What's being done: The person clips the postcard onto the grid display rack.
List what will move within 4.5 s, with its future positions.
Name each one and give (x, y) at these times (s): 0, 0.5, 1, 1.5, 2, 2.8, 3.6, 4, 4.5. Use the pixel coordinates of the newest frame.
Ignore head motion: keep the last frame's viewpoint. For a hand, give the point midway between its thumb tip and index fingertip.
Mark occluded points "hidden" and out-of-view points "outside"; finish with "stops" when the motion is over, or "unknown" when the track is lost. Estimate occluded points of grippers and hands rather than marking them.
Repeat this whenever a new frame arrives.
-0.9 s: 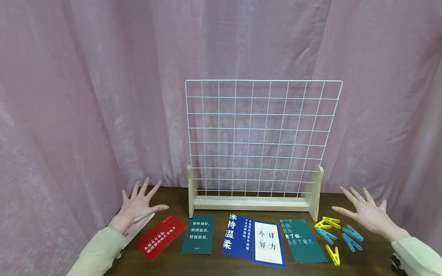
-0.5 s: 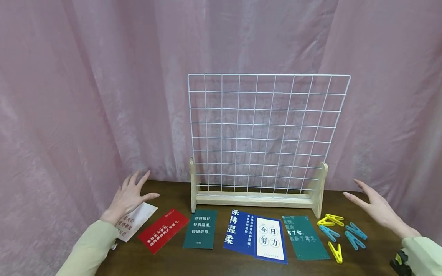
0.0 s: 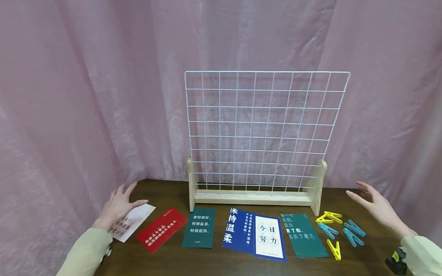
white postcard with red text: (131, 222) (131, 222) (131, 222) (134, 219) (134, 221) (134, 217) (132, 212) (142, 184) (165, 152)
yellow clothespin: (333, 217) (333, 217) (333, 217) (333, 217) (333, 217) (333, 217) (334, 214) (344, 193) (322, 161)
left hand: (140, 190) (136, 203) (135, 209) (135, 212) (133, 214) (128, 206) (125, 198) (133, 175) (154, 144)
right hand: (351, 186) (347, 194) (341, 200) (335, 207) (334, 213) (332, 213) (334, 215) (345, 194) (326, 162)

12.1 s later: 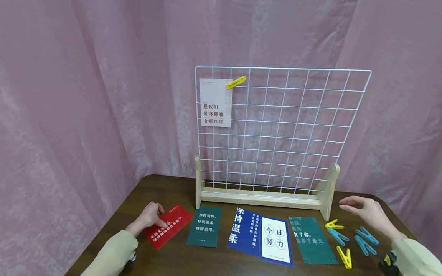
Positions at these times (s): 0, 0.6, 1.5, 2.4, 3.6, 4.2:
red postcard: (168, 226) (167, 224) (165, 208) (169, 198) (208, 154) (235, 147)
yellow clothespin: (334, 225) (334, 225) (334, 225) (335, 221) (340, 186) (325, 176)
left hand: (163, 219) (162, 215) (162, 197) (165, 186) (202, 143) (227, 132)
right hand: (336, 203) (336, 208) (335, 222) (335, 220) (341, 184) (326, 175)

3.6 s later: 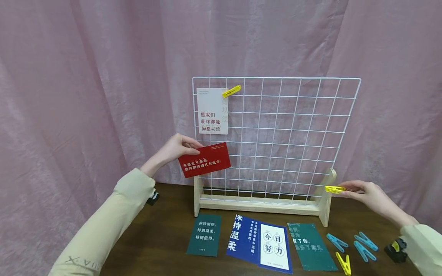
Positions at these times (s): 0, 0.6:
red postcard: (204, 159) (230, 152)
yellow clothespin: (335, 189) (319, 180)
left hand: (200, 149) (224, 138)
right hand: (337, 189) (322, 179)

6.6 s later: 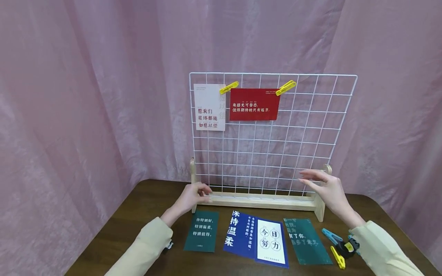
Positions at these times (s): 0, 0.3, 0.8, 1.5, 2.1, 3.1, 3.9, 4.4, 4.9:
dark green postcard with three text lines: (202, 231) (202, 231) (202, 230) (202, 232) (201, 231) (211, 209) (223, 191) (213, 173) (211, 164)
blue clothespin: (331, 235) (331, 235) (331, 235) (331, 235) (331, 235) (331, 235) (331, 235) (324, 211) (301, 194)
left hand: (210, 196) (202, 208) (194, 220) (196, 228) (194, 223) (204, 203) (213, 189) (205, 175) (203, 166)
right hand: (299, 177) (302, 188) (306, 195) (312, 203) (322, 209) (327, 229) (330, 237) (323, 213) (302, 194)

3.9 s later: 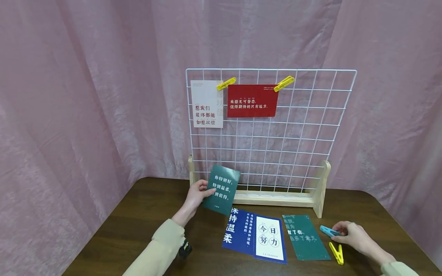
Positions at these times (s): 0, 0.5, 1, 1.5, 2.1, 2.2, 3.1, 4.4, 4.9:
dark green postcard with three text lines: (221, 189) (211, 171) (209, 162) (208, 154) (207, 153) stops
blue clothespin: (329, 232) (322, 208) (299, 191) (266, 175) (244, 152) (241, 149) (229, 135) (223, 134) (224, 133)
left hand: (212, 187) (204, 173) (201, 164) (197, 156) (198, 154) (198, 154) (198, 151) stops
right hand: (328, 233) (321, 210) (300, 191) (271, 175) (250, 152) (246, 149) (234, 134) (228, 134) (227, 131)

